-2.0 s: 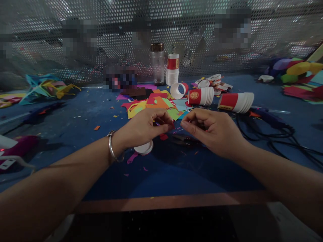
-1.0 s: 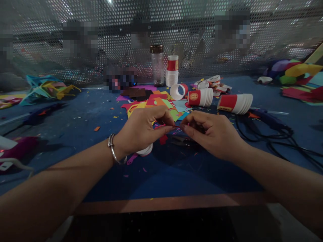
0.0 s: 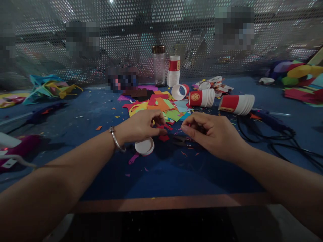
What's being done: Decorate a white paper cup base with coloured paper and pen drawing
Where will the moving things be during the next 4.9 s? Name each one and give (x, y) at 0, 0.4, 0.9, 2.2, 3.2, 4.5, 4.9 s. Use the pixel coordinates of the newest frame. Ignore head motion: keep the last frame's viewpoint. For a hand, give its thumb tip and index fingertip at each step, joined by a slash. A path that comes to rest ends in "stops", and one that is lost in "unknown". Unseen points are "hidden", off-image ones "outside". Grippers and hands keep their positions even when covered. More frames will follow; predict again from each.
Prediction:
white paper cup base with orange face and purple strip: (144, 146) (144, 146) (144, 146) (144, 146) (145, 144) (177, 119) (178, 119)
small red paper piece: hidden hidden (163, 126) (176, 125) hidden hidden hidden
left hand: (165, 134)/(163, 128) (167, 136)/(165, 131) (165, 130)/(170, 127) (177, 129)/(174, 127) (149, 149)/(149, 140) (186, 122)/(175, 119) (177, 103)/(175, 119)
right hand: (183, 128)/(186, 134) (183, 127)/(185, 133) (184, 128)/(186, 133) (180, 130)/(180, 132) (181, 128)/(183, 132) (179, 128)/(184, 134) (180, 123)/(188, 132)

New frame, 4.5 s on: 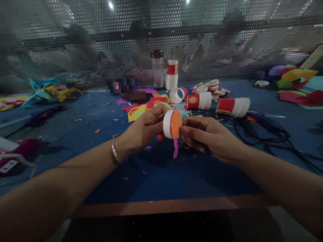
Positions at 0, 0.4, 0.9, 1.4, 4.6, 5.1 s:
white paper cup base with orange face and purple strip: (173, 124) (173, 124) (169, 113) (173, 119) (167, 118) (166, 117)
dark blue hot glue gun: (264, 122) (264, 122) (264, 122) (264, 122) (269, 114) (293, 104)
left hand: (182, 127)/(171, 123) (174, 108)/(172, 122) (171, 114)/(165, 116) (174, 119)/(171, 120) (166, 118)/(164, 119) (167, 123)/(163, 120)
right hand: (175, 132)/(181, 137) (176, 127)/(185, 135) (173, 130)/(185, 140) (174, 130)/(187, 141) (275, 113)/(283, 123) (289, 110)/(282, 119)

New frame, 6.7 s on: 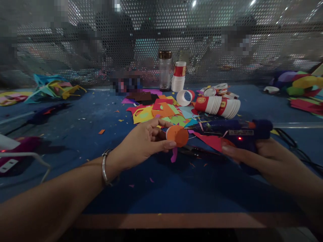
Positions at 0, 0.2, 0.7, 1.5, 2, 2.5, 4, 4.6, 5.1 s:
white paper cup base with orange face and purple strip: (177, 136) (177, 137) (177, 136) (176, 137) (171, 129) (172, 129) (173, 129) (166, 120) (165, 119)
dark blue hot glue gun: (240, 133) (240, 133) (239, 134) (236, 135) (247, 136) (236, 140) (237, 142) (274, 117) (276, 118)
left hand: (178, 145)/(173, 128) (178, 145)/(173, 129) (178, 145)/(173, 129) (178, 146)/(173, 130) (177, 137)/(167, 122) (177, 136)/(167, 122) (177, 137)/(168, 121) (166, 125)/(159, 115) (167, 125)/(159, 115)
right hand: (220, 146)/(241, 166) (220, 147)/(233, 165) (220, 148)/(221, 154) (217, 150)/(207, 143) (222, 149)/(222, 156) (216, 156)/(204, 148) (219, 155)/(204, 148) (237, 127)/(252, 145) (257, 117)/(262, 125)

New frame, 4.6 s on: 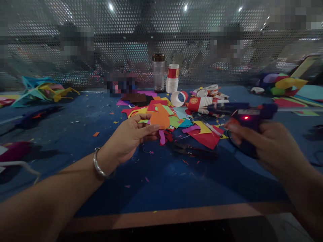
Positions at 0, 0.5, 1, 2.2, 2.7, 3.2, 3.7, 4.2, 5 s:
white paper cup base with orange face and purple strip: (160, 120) (159, 119) (157, 117) (155, 117) (156, 117) (158, 121) (163, 129) (166, 136) (167, 137)
dark blue hot glue gun: (248, 115) (254, 115) (245, 127) stops
small red paper piece: hidden hidden hidden hidden hidden (177, 128) (178, 129) (176, 131) (175, 136)
left hand: (160, 125)/(153, 116) (161, 125)/(153, 116) (158, 124)/(150, 113) (159, 125)/(149, 114) (157, 124)/(149, 114) (159, 127)/(154, 115) (164, 134)/(160, 121) (167, 140)/(167, 127) (167, 142)/(168, 130)
right hand: (224, 125)/(238, 141) (242, 115)/(247, 123) (239, 116)/(250, 124) (170, 138)/(169, 138) (170, 138)/(170, 139) (178, 130)/(182, 131) (177, 133)/(182, 129) (178, 135)/(180, 132) (176, 137)/(179, 136)

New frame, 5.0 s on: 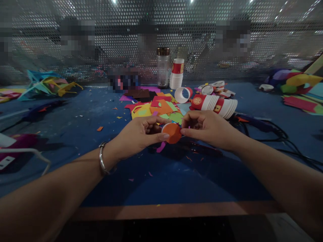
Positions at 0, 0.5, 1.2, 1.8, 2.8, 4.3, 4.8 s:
white paper cup base with orange face and purple strip: (171, 133) (170, 131) (155, 109) (156, 107) (156, 107) (160, 108) (166, 116)
small red paper piece: (180, 132) (178, 131) hidden hidden hidden (169, 99) (177, 109)
small red paper piece: hidden hidden hidden (165, 136) (170, 127) (176, 121) (174, 123)
left hand: (172, 137)/(173, 126) (171, 135)/(170, 124) (155, 113)/(151, 106) (155, 113)/(151, 105) (152, 112)/(153, 111) (158, 112)/(153, 105) (165, 120)/(160, 108)
right hand: (181, 133)/(184, 132) (179, 132)/(182, 129) (167, 141)/(167, 139) (165, 141)/(165, 138) (172, 131)/(171, 129) (175, 123)/(177, 122) (174, 125)/(181, 122)

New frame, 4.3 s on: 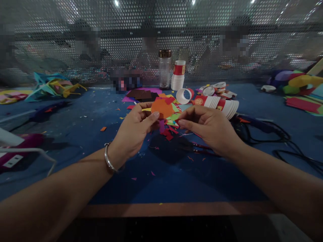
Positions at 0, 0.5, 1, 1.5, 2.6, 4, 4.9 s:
white paper cup base with orange face and purple strip: (162, 109) (168, 117) (170, 119) (169, 116) (177, 125) (171, 122) (171, 123)
dark blue hot glue gun: (257, 125) (257, 125) (257, 125) (257, 125) (257, 125) (260, 125) (310, 107)
small red paper piece: (171, 100) (178, 110) (181, 113) (180, 111) (190, 131) (178, 132) (178, 134)
small red paper piece: (178, 122) (176, 123) (174, 126) (177, 125) (174, 138) (164, 132) (163, 132)
left hand: (160, 113)/(155, 106) (167, 121)/(162, 109) (171, 122)/(166, 110) (168, 120)/(164, 109) (174, 136)/(171, 126) (165, 123)/(165, 116) (167, 123)/(166, 120)
right hand: (177, 123)/(179, 122) (176, 125)/(182, 123) (177, 127)/(183, 123) (179, 124)/(185, 121) (179, 119)/(186, 118) (245, 124)/(253, 123) (300, 107)/(306, 128)

